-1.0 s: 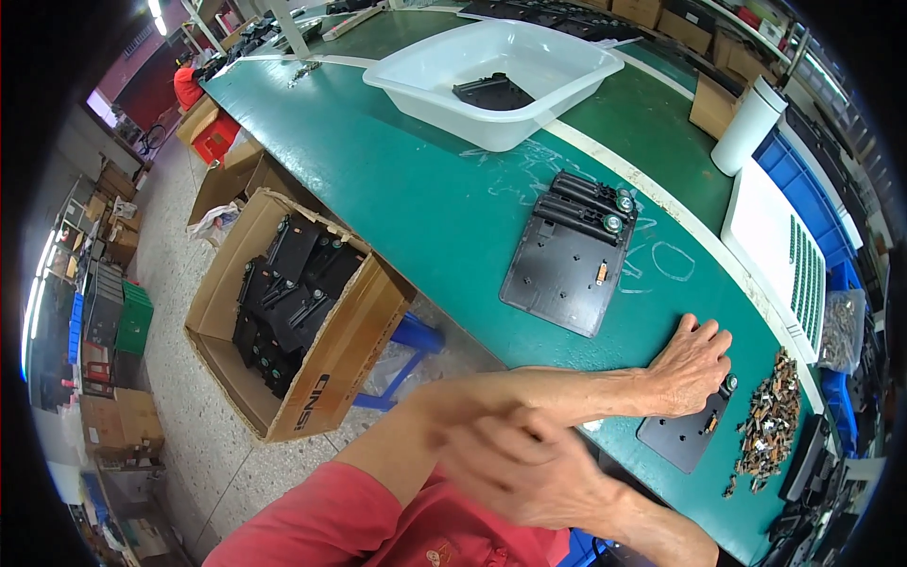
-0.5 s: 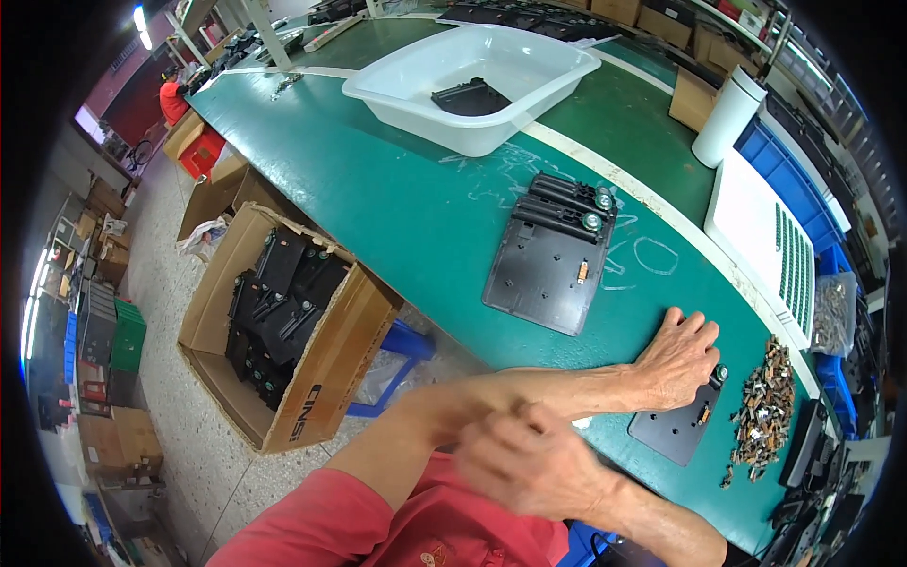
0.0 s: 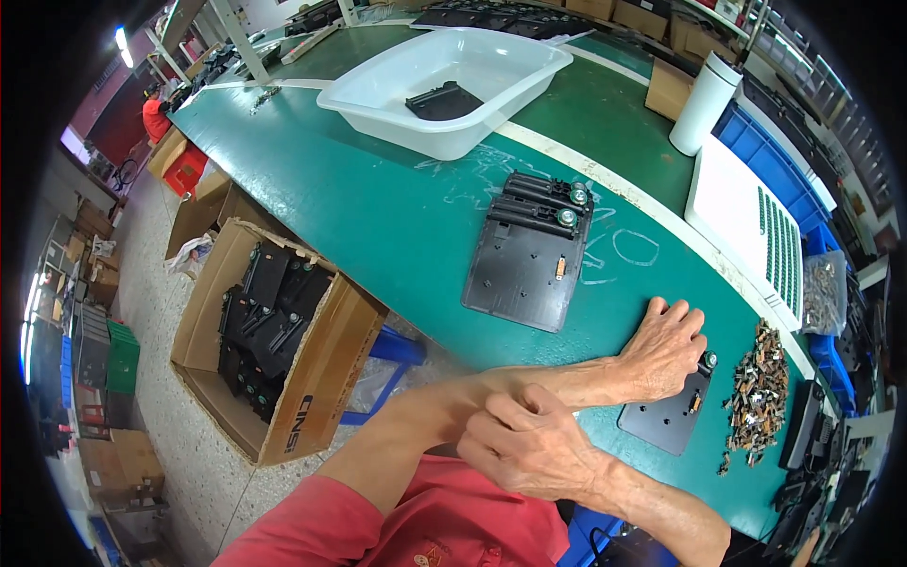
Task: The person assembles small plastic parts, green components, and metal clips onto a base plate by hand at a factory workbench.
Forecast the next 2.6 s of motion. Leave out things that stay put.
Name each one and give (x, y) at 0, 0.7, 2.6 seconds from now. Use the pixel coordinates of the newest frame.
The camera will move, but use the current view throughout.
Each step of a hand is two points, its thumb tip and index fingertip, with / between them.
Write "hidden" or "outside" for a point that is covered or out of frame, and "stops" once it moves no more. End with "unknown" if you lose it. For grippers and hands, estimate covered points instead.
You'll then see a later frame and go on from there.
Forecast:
right hand: (490, 465)/(476, 446) (434, 472)/(438, 463) (581, 441)/(598, 435)

